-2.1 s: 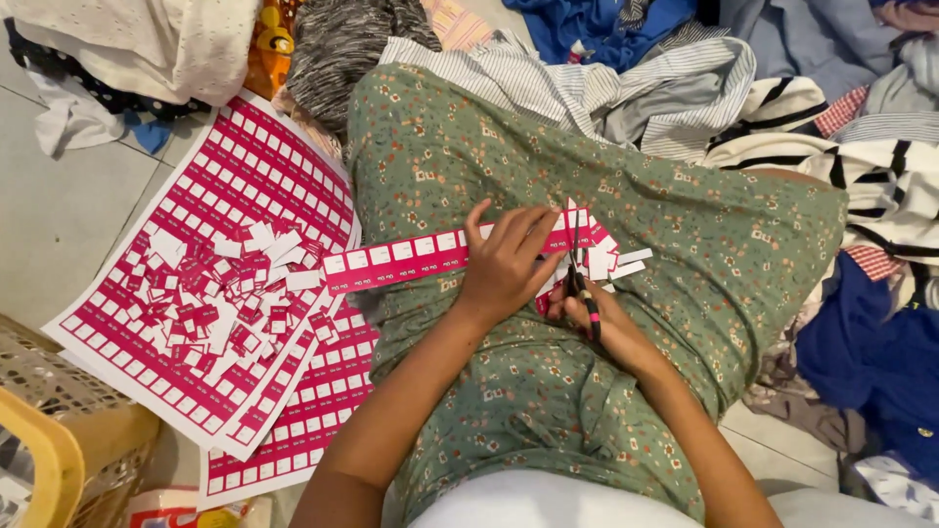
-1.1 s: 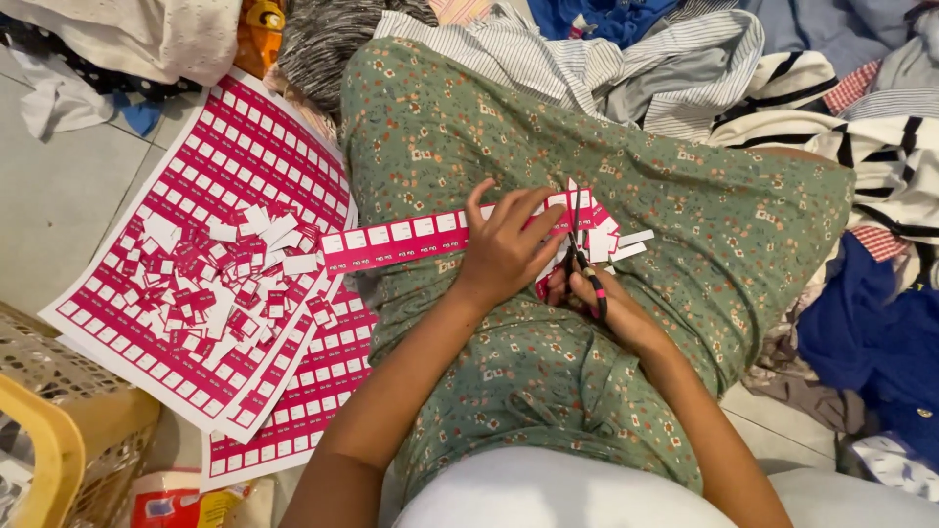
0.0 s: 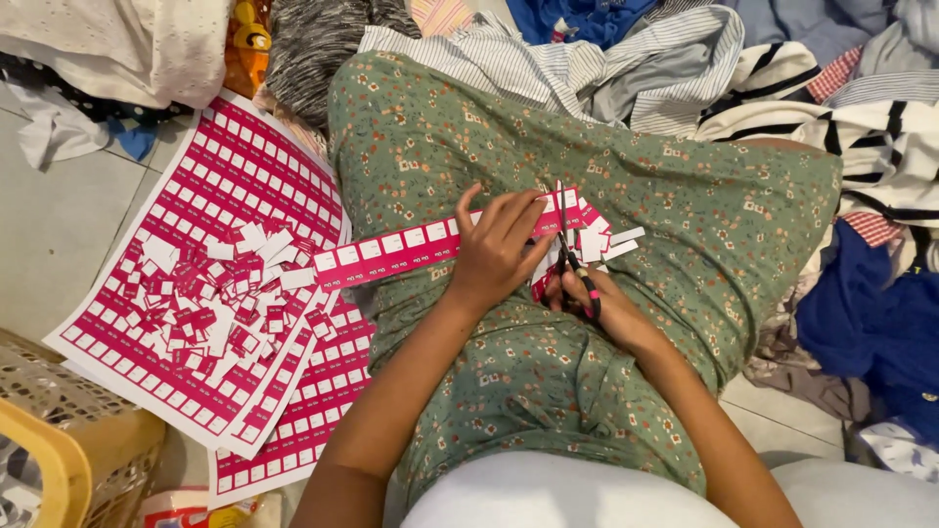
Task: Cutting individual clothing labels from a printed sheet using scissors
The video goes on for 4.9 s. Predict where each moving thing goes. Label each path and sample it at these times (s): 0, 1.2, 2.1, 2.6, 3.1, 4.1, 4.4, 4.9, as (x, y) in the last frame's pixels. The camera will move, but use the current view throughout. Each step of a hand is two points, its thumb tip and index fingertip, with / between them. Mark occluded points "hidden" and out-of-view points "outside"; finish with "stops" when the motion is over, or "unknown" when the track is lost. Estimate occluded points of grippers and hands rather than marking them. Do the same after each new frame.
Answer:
left hand: (555, 230)/(547, 200) (554, 230)/(548, 197) (546, 226)/(535, 188) (546, 226)/(538, 188) (546, 226)/(539, 188) (558, 231)/(552, 195) (558, 231)/(551, 191) (554, 227)/(548, 181)

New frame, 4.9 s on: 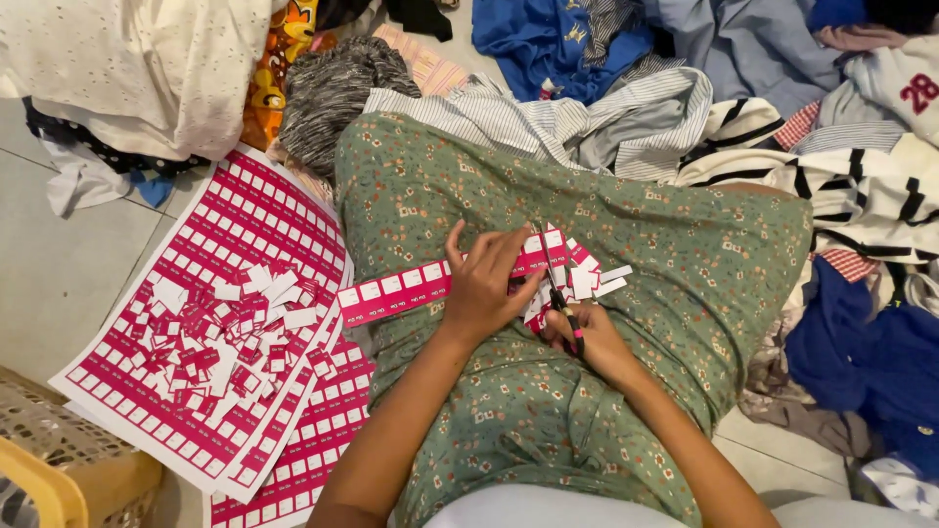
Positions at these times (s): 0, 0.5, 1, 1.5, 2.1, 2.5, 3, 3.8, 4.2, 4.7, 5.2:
pink and white label strip: (452, 279) (463, 262) (463, 265) (461, 266) (470, 284) (487, 282) (467, 266) stops
scissors with black and pink handles: (558, 298) (564, 289) (565, 290) (564, 291) (602, 279) (623, 275) (575, 285) (569, 296) (571, 294) (563, 286) (563, 286)
left hand: (540, 269)/(532, 226) (537, 268)/(522, 224) (534, 267)/(523, 230) (532, 268)/(521, 233) (548, 281)/(540, 245) (546, 297)/(544, 258) (532, 262)/(522, 227) (539, 272)/(531, 236) (541, 269)/(533, 232) (538, 265)/(527, 230) (536, 262)/(526, 228)
right hand: (548, 313)/(550, 338) (553, 302)/(551, 331) (554, 305)/(553, 335) (548, 309)/(557, 338) (560, 293)/(563, 292) (579, 292)/(588, 291) (566, 300)/(547, 313) (561, 311)/(547, 326) (565, 305)/(550, 324) (561, 299)/(544, 324) (557, 300)/(552, 331)

